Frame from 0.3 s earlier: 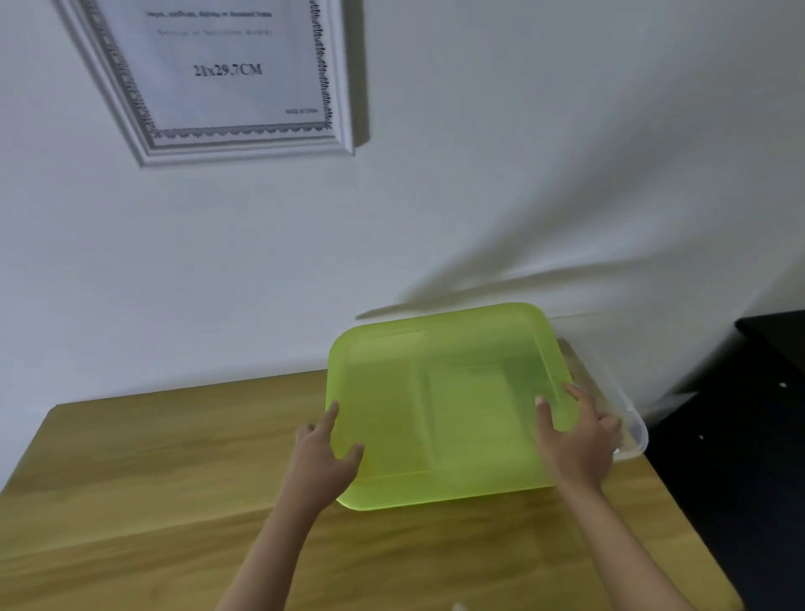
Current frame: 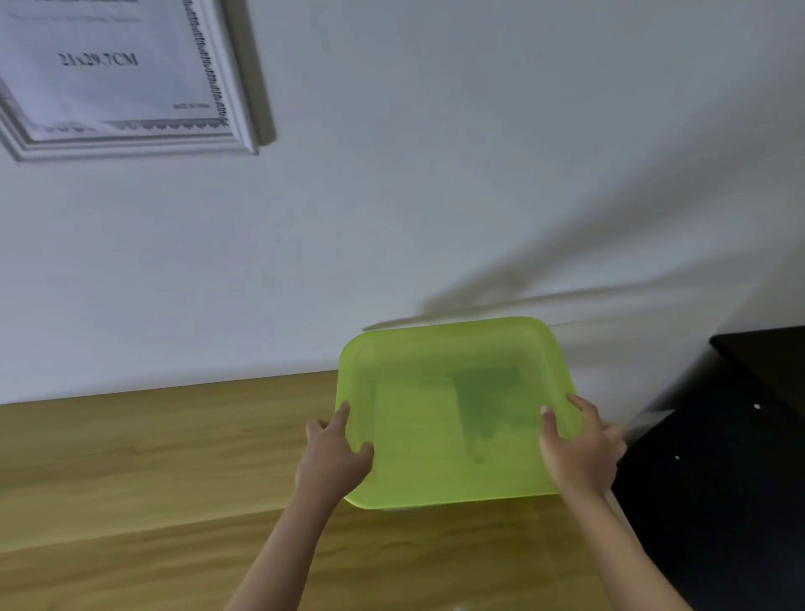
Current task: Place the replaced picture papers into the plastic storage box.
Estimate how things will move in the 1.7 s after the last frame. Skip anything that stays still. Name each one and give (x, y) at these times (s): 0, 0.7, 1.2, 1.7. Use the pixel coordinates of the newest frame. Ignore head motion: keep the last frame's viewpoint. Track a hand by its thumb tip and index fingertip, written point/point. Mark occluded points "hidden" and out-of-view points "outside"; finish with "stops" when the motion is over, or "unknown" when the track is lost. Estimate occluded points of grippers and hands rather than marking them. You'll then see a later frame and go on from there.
left hand: (370, 438)/(342, 396) (388, 438)/(359, 401) (385, 445)/(355, 409) (379, 453)/(354, 412)

